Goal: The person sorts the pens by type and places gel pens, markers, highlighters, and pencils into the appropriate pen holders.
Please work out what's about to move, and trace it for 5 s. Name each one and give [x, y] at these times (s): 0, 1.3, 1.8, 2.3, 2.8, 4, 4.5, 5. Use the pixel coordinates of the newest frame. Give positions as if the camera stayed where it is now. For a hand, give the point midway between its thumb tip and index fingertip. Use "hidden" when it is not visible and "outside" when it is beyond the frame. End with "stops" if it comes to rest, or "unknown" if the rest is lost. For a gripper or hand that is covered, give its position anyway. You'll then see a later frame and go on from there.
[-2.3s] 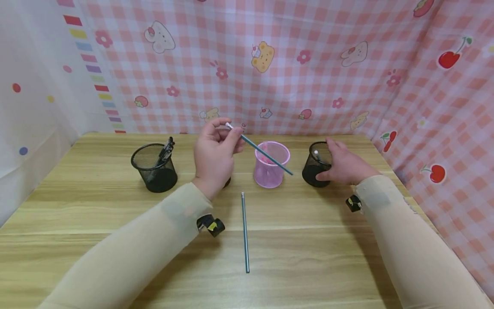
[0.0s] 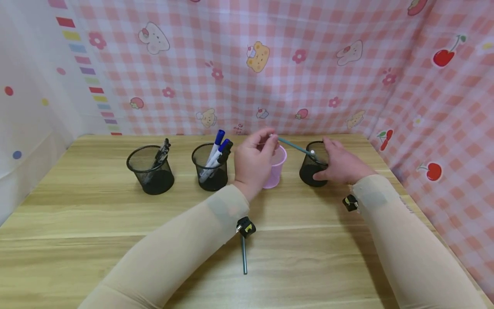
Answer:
teal pencil with eraser tip: [299, 149] [312, 157] stops
teal pencil with eraser tip: [244, 242] [244, 242] [244, 242] [244, 242] [244, 242] [230, 235] [226, 232] [246, 207]
left hand: [274, 134] [298, 158] [301, 152] [303, 148] [296, 150] [240, 202] [242, 200] [251, 168]

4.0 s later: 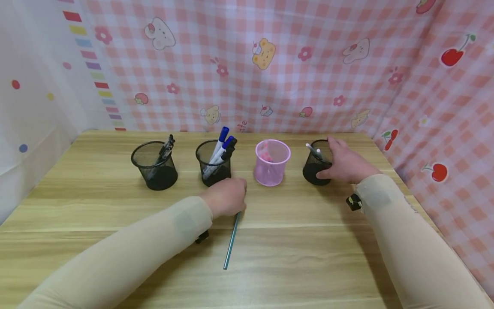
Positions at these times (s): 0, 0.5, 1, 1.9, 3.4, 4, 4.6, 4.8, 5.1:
teal pencil with eraser tip: [234, 232] [231, 229] [252, 204] [267, 149] [301, 144] [307, 149] [314, 155] stops
left hand: [243, 199] [245, 198] [255, 166] [244, 127] [275, 125] [283, 133] [290, 141] [292, 142] [293, 145]

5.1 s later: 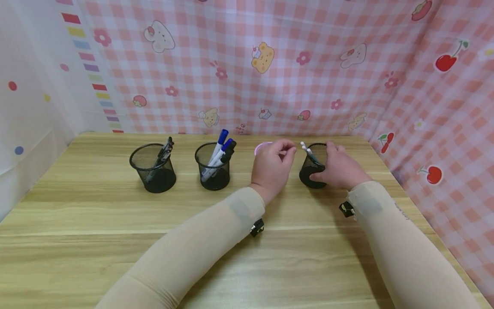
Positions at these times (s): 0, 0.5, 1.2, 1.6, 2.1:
left hand: [292, 147] [293, 154] [282, 167] [272, 176] unknown

